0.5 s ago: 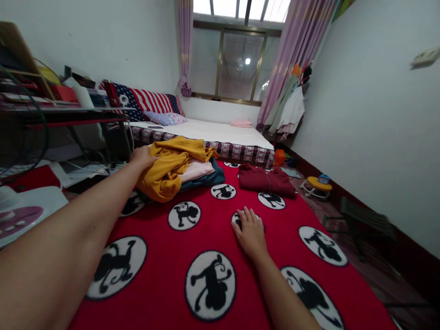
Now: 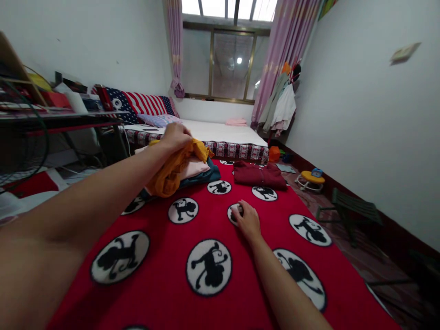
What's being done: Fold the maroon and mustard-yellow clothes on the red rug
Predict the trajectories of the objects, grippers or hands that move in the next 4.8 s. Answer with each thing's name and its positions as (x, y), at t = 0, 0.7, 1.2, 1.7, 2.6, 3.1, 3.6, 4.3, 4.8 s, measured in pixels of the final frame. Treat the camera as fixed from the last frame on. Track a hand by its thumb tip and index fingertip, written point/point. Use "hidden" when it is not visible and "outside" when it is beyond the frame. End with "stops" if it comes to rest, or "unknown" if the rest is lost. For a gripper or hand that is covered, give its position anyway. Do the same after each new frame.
mustard-yellow long-sleeved top: (175, 165) (228, 218) (253, 223) (242, 212) (252, 215) (248, 197) (272, 210) (242, 224) (245, 236)
left hand: (191, 138)/(186, 145) (211, 217)/(209, 195) (237, 268)/(224, 255) (182, 177)/(180, 175) (188, 205)/(188, 197) (167, 192)/(170, 190) (199, 212)/(203, 211) (190, 194)/(198, 194) (207, 222)/(209, 216)
right hand: (235, 207)/(237, 202) (250, 207)/(254, 200) (312, 201)/(315, 203) (280, 183)/(281, 180) (218, 235)/(212, 230) (266, 183)/(268, 180) (235, 228)/(240, 209) (246, 189)/(245, 188) (244, 228)/(240, 217)

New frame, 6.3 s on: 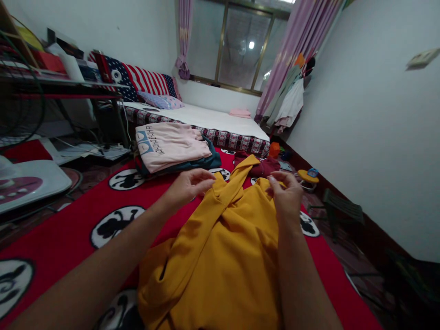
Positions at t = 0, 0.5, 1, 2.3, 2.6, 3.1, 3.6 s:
mustard-yellow long-sleeved top: (223, 252) (225, 257) (213, 245) (218, 234) (217, 236) (218, 236) (222, 223)
left hand: (215, 183)/(214, 182) (214, 208)/(224, 201) (157, 159)/(155, 156) unknown
right hand: (270, 177)/(271, 176) (241, 196)/(242, 190) (255, 192)/(258, 185) (258, 183)/(267, 172) (257, 195)/(265, 186) (251, 202)/(257, 194) (271, 178)/(274, 173)

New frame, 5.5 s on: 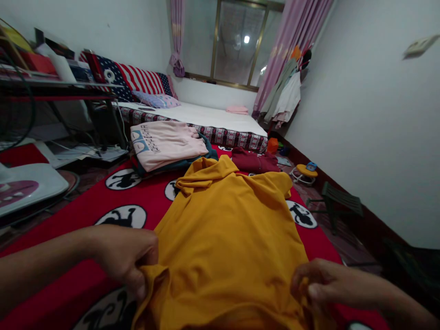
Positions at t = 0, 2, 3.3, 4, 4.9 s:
mustard-yellow long-sleeved top: (230, 237) (215, 236) (232, 236) (222, 237) (221, 229)
right hand: (308, 291)/(297, 291) (235, 211)/(232, 215) (286, 180)/(291, 180) (248, 191)/(257, 174) (253, 178)/(263, 162)

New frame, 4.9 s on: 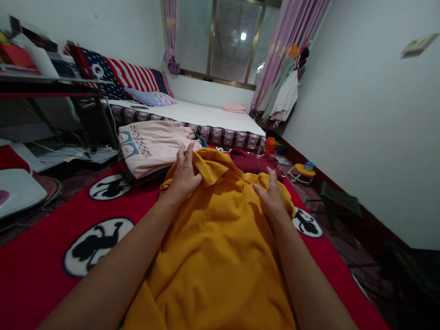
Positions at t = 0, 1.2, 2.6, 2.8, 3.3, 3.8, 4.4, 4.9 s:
mustard-yellow long-sleeved top: (220, 243) (232, 248) (224, 244) (226, 238) (234, 253) (230, 268) (232, 249) (223, 247)
left hand: (202, 172)/(196, 144) (223, 197)/(219, 189) (204, 169)/(202, 162) (202, 162)/(202, 153) (192, 224)/(204, 221) (109, 317)/outside (220, 199)/(218, 189) (216, 197)/(216, 192)
right hand: (255, 184)/(264, 166) (303, 193)/(308, 180) (273, 189)/(270, 187) (273, 181)/(273, 176) (276, 225)/(271, 222) (295, 255)/(292, 241) (305, 270)/(294, 250) (224, 214)/(224, 199)

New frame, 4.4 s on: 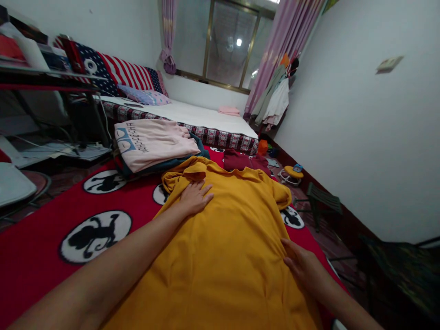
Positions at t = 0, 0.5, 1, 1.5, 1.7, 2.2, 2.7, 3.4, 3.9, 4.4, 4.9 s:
mustard-yellow long-sleeved top: (223, 240) (215, 238) (208, 238) (212, 239) (218, 245) (211, 245) (238, 244) (243, 237) (240, 232) (236, 237) (237, 242)
left hand: (213, 194)/(211, 186) (209, 192)/(209, 189) (175, 176)/(165, 173) (183, 161)/(187, 155) (219, 191)/(228, 178) (147, 240)/(139, 239) (213, 225)/(202, 225) (230, 220)/(229, 202) (231, 221)/(231, 203) (230, 221)/(229, 202) (225, 212)/(227, 198)
right hand: (287, 256)/(279, 240) (217, 208)/(217, 194) (215, 204)/(214, 198) (220, 200)/(219, 196) (232, 194)/(235, 188) (218, 193)/(227, 178) (252, 153)/(253, 150) (258, 186)/(259, 176) (261, 181)/(254, 180) (230, 179)/(230, 176) (212, 308)/(199, 269)

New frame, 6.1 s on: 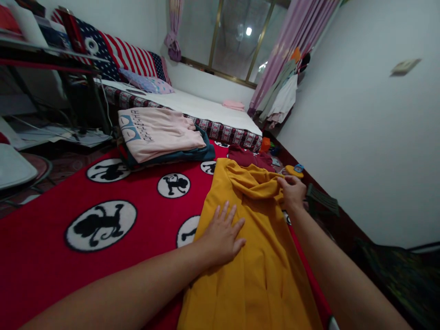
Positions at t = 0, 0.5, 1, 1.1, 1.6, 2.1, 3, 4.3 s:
mustard-yellow long-sleeved top: (251, 243) (247, 246) (246, 243) (246, 244) (248, 243) (242, 246) (243, 249) (244, 244)
left hand: (246, 241)/(245, 221) (239, 227)/(239, 215) stops
right hand: (277, 178)/(280, 179) (269, 186)/(269, 189) (253, 183)/(253, 191) (255, 186)/(256, 191) (310, 171)/(307, 174) (257, 207)/(251, 214) (257, 237)/(248, 239) (258, 257)/(256, 260)

